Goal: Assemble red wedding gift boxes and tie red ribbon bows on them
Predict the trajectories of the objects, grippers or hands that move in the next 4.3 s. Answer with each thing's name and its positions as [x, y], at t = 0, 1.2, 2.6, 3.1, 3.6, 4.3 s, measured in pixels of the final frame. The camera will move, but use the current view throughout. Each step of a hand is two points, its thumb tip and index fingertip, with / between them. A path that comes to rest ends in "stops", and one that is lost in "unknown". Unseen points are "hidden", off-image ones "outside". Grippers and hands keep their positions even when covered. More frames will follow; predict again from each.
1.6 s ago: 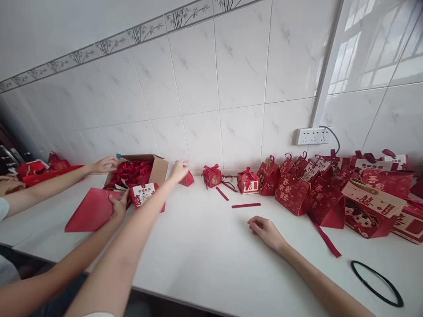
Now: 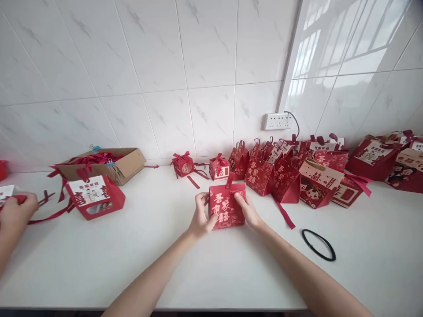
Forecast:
red triangular gift box with gold characters: [227, 206] [225, 219] stops
left hand: [218, 211]/[209, 194] [226, 204]/[228, 199] [223, 201]/[226, 207] [225, 194]/[224, 205] stops
right hand: [236, 192]/[230, 189] [235, 201]/[231, 199] [234, 206]/[224, 203] stops

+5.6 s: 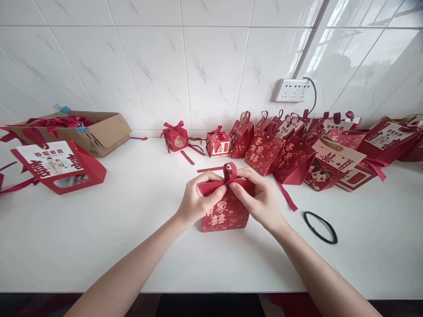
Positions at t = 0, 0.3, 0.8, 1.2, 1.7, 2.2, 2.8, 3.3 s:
red triangular gift box with gold characters: [225, 207] [225, 207] [226, 207] [226, 209] [227, 204] [226, 205] [226, 204] [218, 179]
left hand: [226, 187]/[224, 187] [230, 187]/[228, 183] [233, 187]/[231, 187] [233, 188]/[231, 188] [225, 180]/[221, 184] [222, 180]/[221, 184] [222, 180]/[218, 185] [217, 158]/[212, 163]
right hand: [233, 183]/[228, 177] [234, 182]/[231, 183] [233, 181]/[231, 182] [230, 186]/[228, 177] [229, 180]/[231, 180] [231, 183]/[230, 179] [231, 180]/[230, 181] [224, 159]/[223, 157]

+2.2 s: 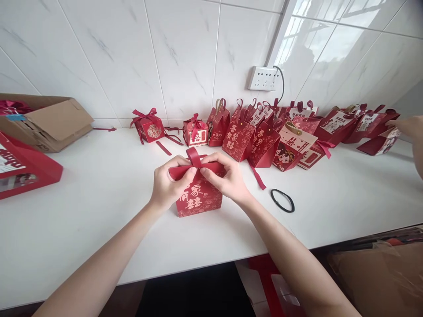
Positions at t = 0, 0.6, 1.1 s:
red triangular gift box with gold characters: [198, 191] [198, 191] [192, 167]
left hand: [194, 168]/[194, 171] [194, 168]/[191, 173] [191, 146]/[186, 152]
right hand: [202, 170]/[201, 166] [202, 167]/[201, 168] [197, 147]/[196, 146]

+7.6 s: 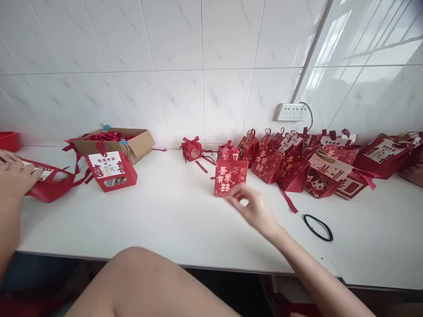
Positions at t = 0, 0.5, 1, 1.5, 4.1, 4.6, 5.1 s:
red triangular gift box with gold characters: [230, 177] [228, 179] [230, 181] [233, 184] hidden [233, 186] [235, 187]
left hand: [166, 233]/[165, 218] [219, 155]/[216, 146] [237, 161]/[235, 160] [243, 166]/[236, 166] unknown
right hand: [225, 196]/[228, 200] [240, 173]/[244, 165] [237, 174]/[236, 168] [239, 175]/[237, 169] unknown

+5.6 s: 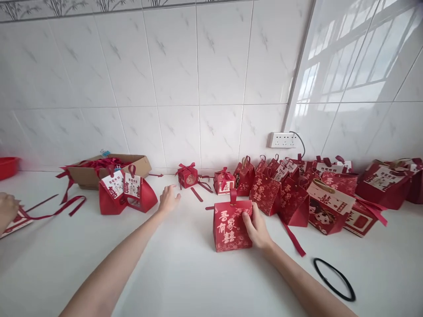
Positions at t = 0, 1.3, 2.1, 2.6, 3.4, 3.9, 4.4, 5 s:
red hexagonal gift box with ribbon bow: [188, 176] hidden [338, 247] [312, 260] outside [398, 257] outside outside
right hand: [245, 211]/[242, 210] [240, 211]/[239, 206] [314, 274]/[380, 233] [311, 266]/[330, 244] outside [375, 232]/outside [385, 248]/outside [402, 250]/[414, 247]

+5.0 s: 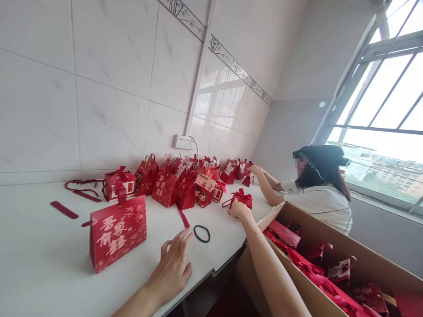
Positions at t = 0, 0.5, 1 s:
left hand: [182, 261]/[197, 232] [183, 262]/[197, 234] [188, 270]/[206, 249]
right hand: [230, 206]/[234, 203] [246, 181]/[250, 180] [222, 181]/[228, 176]

